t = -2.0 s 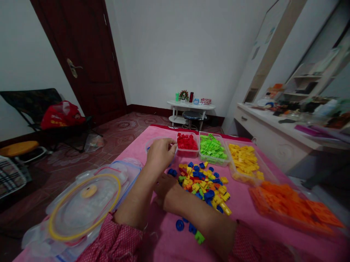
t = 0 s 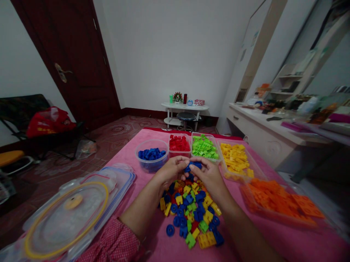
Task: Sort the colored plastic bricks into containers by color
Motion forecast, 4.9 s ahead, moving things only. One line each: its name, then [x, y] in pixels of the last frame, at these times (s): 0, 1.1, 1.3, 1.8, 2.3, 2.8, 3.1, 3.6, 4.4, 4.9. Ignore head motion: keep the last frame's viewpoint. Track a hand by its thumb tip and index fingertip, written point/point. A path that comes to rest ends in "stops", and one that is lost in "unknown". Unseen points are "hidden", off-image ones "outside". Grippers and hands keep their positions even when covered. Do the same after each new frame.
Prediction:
handful of blue bricks: [192, 170] [163, 144] hidden hidden hidden hidden hidden hidden hidden hidden
handful of blue bricks: hidden hidden hidden hidden [187, 167] [189, 168] [187, 167] [197, 173] [162, 146] hidden
left hand: [191, 161]/[191, 162] [168, 138]/[168, 138] [166, 143]/[168, 140] [186, 176]/[192, 171] [187, 172]/[189, 167] [189, 172]/[191, 166] [191, 170]/[191, 162] [193, 165]/[195, 168] [169, 142]/[169, 137] [183, 173]/[190, 170]
right hand: [191, 165]/[191, 160] [203, 156]/[200, 155] [199, 161]/[196, 160] [195, 181]/[192, 176] [212, 167]/[208, 167] [211, 161]/[207, 158] [213, 181]/[207, 178] [208, 175]/[202, 171] [206, 166]/[202, 164] [197, 180]/[190, 174]

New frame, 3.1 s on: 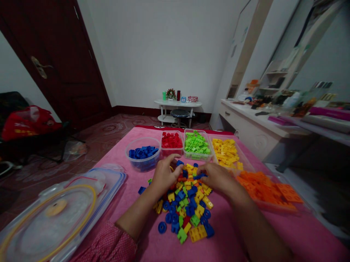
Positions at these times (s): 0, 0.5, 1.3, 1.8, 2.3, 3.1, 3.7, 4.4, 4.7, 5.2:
handful of blue bricks: [179, 164] [189, 169] [153, 144] hidden hidden hidden hidden hidden hidden hidden
handful of blue bricks: hidden hidden hidden [180, 166] [177, 165] [182, 167] [154, 146] hidden hidden hidden
handful of blue bricks: hidden hidden hidden hidden hidden hidden hidden [201, 168] [202, 168] [194, 164]
left hand: [182, 166]/[183, 159] [184, 162]/[186, 164] [160, 139]/[160, 134] [176, 170]/[182, 166] [176, 168]/[179, 163] [181, 162]/[184, 165] [163, 146]/[163, 145] [179, 182]/[184, 179] [182, 174]/[182, 173] [186, 161]/[187, 161]
right hand: [205, 176]/[198, 173] [199, 170]/[194, 167] [198, 161]/[194, 160] [189, 176]/[182, 170] [187, 177]/[183, 170] [188, 165]/[183, 159] [189, 172]/[186, 172] [202, 170]/[197, 167] [204, 170]/[199, 167] [199, 164]/[194, 160]

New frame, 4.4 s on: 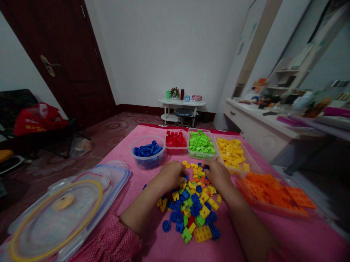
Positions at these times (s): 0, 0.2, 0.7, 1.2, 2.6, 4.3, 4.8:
handful of blue bricks: [206, 167] [207, 168] [199, 163] hidden hidden hidden hidden
left hand: [184, 181]/[188, 178] [187, 174]/[187, 172] [191, 160]/[192, 160] unknown
right hand: [207, 170]/[202, 166] [209, 170]/[203, 166] [204, 164]/[199, 160] [204, 169]/[195, 162] [191, 176]/[189, 162] [244, 141]/[235, 139] [209, 184]/[207, 172]

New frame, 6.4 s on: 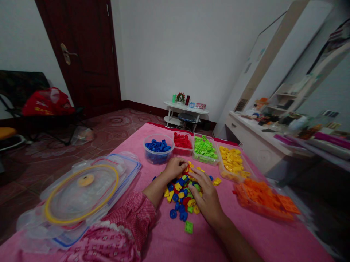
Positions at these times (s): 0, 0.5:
right hand: [192, 185]/[189, 175] [189, 173]/[186, 173]

